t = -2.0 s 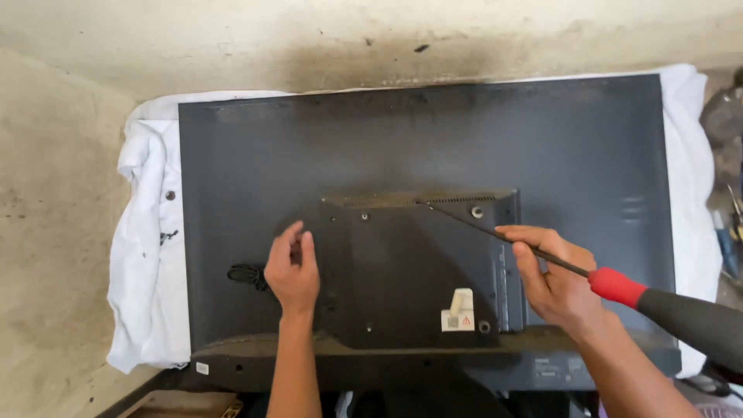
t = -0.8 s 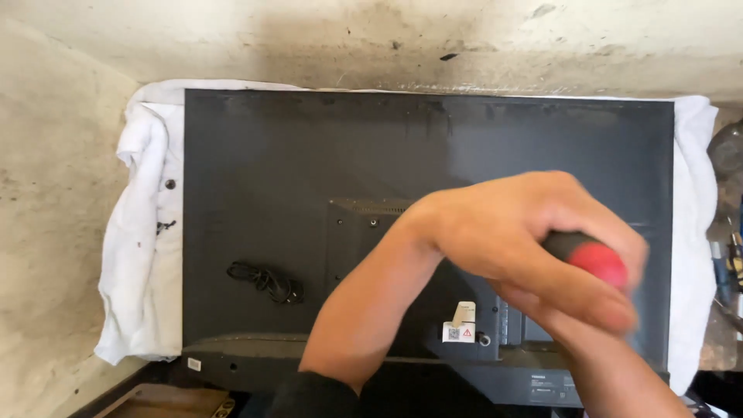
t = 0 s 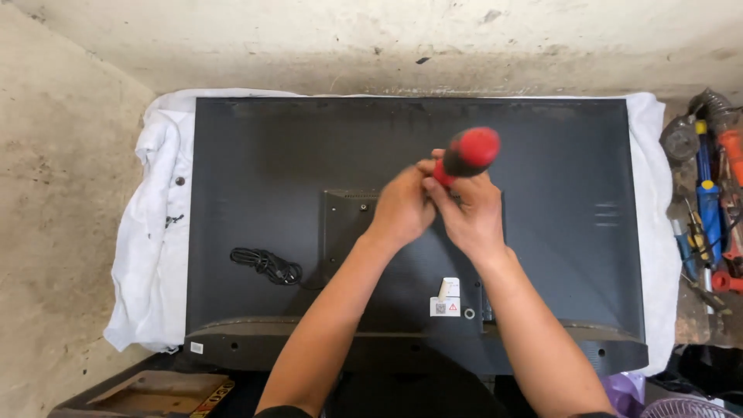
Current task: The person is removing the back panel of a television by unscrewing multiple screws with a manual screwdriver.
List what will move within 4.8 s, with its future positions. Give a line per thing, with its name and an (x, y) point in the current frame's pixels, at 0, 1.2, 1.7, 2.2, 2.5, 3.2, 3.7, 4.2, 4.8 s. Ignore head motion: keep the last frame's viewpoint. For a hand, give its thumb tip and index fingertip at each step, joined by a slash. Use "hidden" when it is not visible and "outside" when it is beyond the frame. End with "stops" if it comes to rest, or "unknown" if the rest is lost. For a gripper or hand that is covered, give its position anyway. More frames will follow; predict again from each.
long screwdriver with red and black handle: (447, 171) (474, 218) (484, 272) (646, 349) (670, 325) (630, 154) (625, 195) (618, 164) (707, 232)
left hand: (439, 183)/(434, 173) (367, 178)/(382, 179) (189, 218)/(184, 214) (200, 210)/(190, 207) (279, 194)/(270, 191) (679, 171)/(650, 135) (568, 207)/(569, 196) (565, 203)/(558, 189) (484, 228)/(476, 221)
right hand: (427, 185)/(427, 166) (422, 196)/(436, 185) (478, 278)/(482, 252) (581, 280)/(582, 274) (592, 263)/(588, 261) (742, 182)/(734, 144) (595, 211)/(602, 183) (596, 202)/(588, 192) (595, 224)/(600, 217)

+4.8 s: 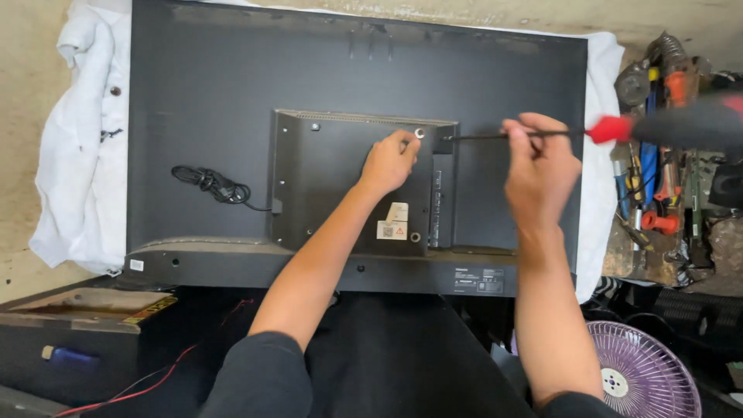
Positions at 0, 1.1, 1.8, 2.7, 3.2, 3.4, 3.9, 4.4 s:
long screwdriver with red and black handle: (609, 130) (527, 213) (347, 200) (511, 258) (544, 158) (534, 132) (504, 48) (495, 43)
small black screw: (445, 138) (390, 121) (283, 143) hidden hidden hidden hidden hidden
left hand: (423, 148)/(417, 144) (305, 147)/(315, 148) (266, 129)/(281, 129) (105, 115)/(99, 121) (287, 69)/(293, 57) (473, 25)/outside (507, 68)/(474, 14) (465, 98)/(461, 77)
right hand: (515, 129)/(520, 120) (462, 159)/(465, 153) (322, 178)/(335, 173) (453, 192)/(456, 190) (473, 136)/(475, 140) (464, 103)/(473, 115) (574, 28)/(536, 3) (476, 72)/(470, 61)

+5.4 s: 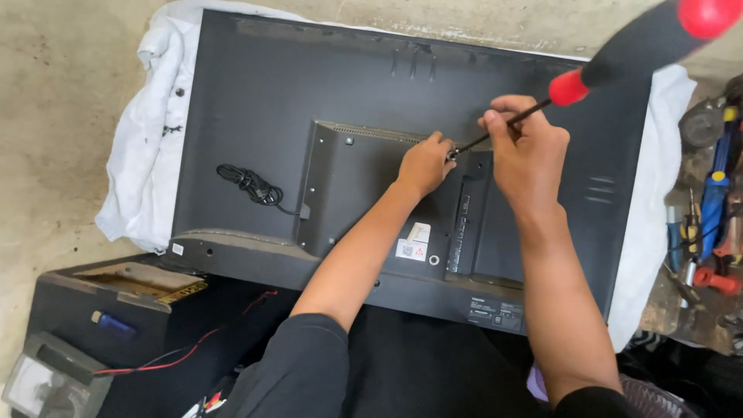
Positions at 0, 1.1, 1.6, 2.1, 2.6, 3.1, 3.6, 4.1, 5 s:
long screwdriver with red and black handle: (568, 88) (568, 84) (557, 176) (517, 339) outside (540, 375) (485, 274) (480, 278) (506, 285)
screw with silver washer: (452, 154) (457, 150) (356, 141) (261, 132) (171, 124) stops
left hand: (452, 166)/(449, 149) (458, 158)/(457, 150) (320, 99)/(320, 86) (184, 130)/(181, 123) (228, 105)/(215, 90) (438, 286)/(458, 271) (449, 279)/(454, 275) (446, 278)/(447, 277) (433, 270)/(432, 258)
right hand: (494, 118)/(496, 95) (489, 118)/(500, 126) (560, 172)/(558, 167) (497, 297)/(492, 294) (493, 342)/(482, 339) (475, 311)/(478, 314) (457, 283)/(460, 287) (450, 293)/(455, 290) (459, 287)/(461, 280)

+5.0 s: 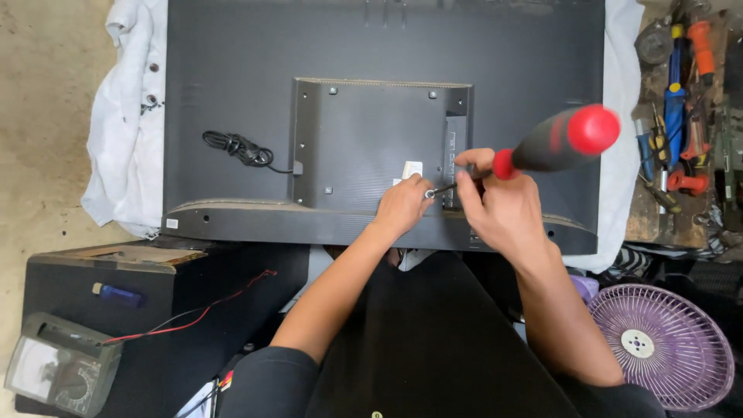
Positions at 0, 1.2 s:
long screwdriver with red and black handle: (505, 164) (531, 172)
right hand: (461, 177)/(462, 171) (460, 176)/(471, 184)

